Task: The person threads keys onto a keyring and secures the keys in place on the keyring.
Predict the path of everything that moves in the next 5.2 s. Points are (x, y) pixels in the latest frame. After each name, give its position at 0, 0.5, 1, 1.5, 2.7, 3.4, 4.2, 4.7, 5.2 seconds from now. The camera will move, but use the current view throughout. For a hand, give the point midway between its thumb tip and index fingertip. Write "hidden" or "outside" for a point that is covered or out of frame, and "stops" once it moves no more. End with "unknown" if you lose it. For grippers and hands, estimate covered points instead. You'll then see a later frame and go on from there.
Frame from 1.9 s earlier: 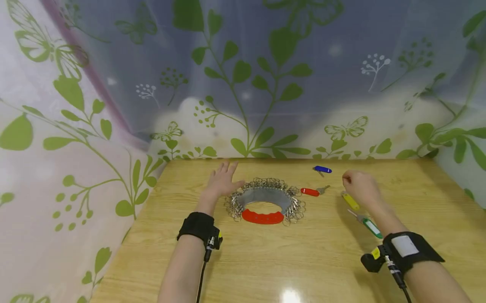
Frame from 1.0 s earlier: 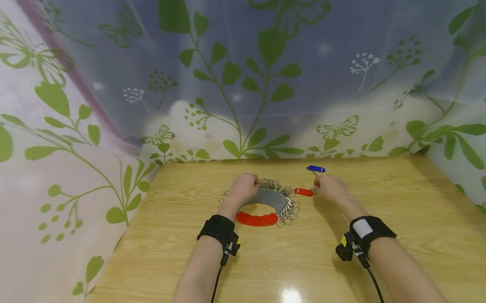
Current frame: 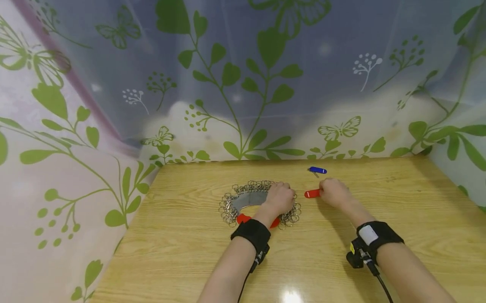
key with red tag: (313, 194) (315, 193) (315, 194) (320, 193) (320, 190) (309, 191) (310, 203) (307, 204) (304, 206)
right hand: (318, 189) (317, 184) (315, 184) (322, 183) (318, 182) (305, 181) (299, 190) (297, 191) (294, 191)

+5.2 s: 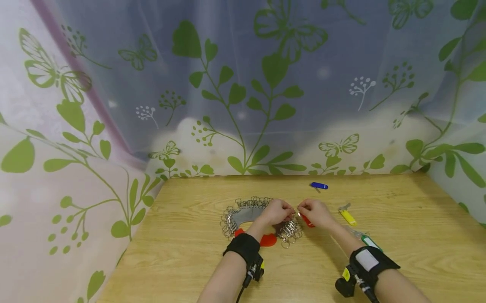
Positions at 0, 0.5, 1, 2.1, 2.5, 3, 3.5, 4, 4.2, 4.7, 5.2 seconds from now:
key with red tag: (306, 219) (318, 212) (320, 213) (321, 216) stops
left hand: (291, 209) (293, 214) (297, 220) (290, 205) (293, 209) stops
right hand: (297, 204) (310, 197) (313, 199) (312, 201) stops

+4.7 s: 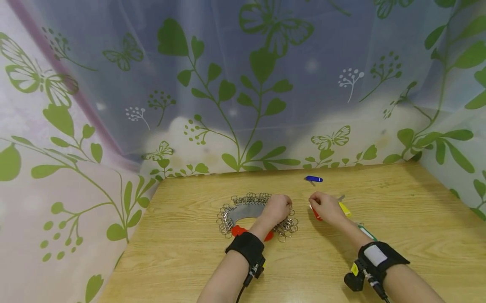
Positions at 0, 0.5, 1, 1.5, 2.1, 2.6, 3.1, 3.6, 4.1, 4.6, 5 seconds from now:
key with red tag: (315, 212) (316, 212) (314, 214) (315, 215) (305, 218) (302, 219) (302, 221) (299, 218) stops
right hand: (306, 198) (308, 198) (305, 200) (306, 200) (297, 205) (294, 206) (293, 207) (292, 204) stops

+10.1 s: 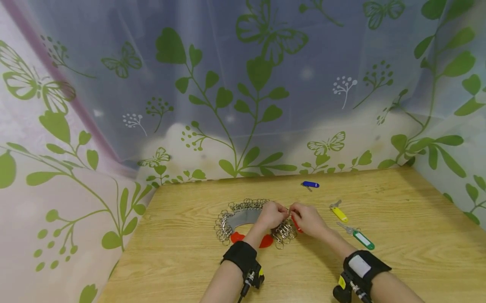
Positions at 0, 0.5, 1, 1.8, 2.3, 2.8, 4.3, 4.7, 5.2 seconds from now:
key with red tag: (295, 223) (296, 222) (295, 222) (298, 221) (296, 223) (298, 221) (305, 220) stops
right hand: (288, 209) (289, 209) (288, 209) (290, 209) (288, 210) (290, 208) (300, 211) (307, 209) (330, 202)

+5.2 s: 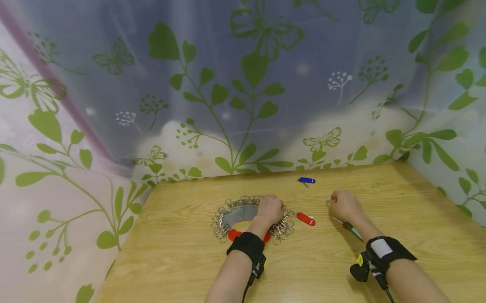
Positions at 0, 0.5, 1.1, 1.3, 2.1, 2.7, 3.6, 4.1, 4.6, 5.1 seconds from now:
key with yellow tag: (330, 202) (327, 204) hidden hidden hidden (325, 201) (314, 199) (303, 202) (295, 208) (294, 214)
left hand: (280, 205) (281, 209) (277, 205) (274, 204) (272, 199) (273, 197) (274, 200) stops
right hand: (326, 198) (324, 203) (323, 204) (323, 204) (322, 194) (320, 191) (309, 191) (299, 194) (290, 198) (285, 201)

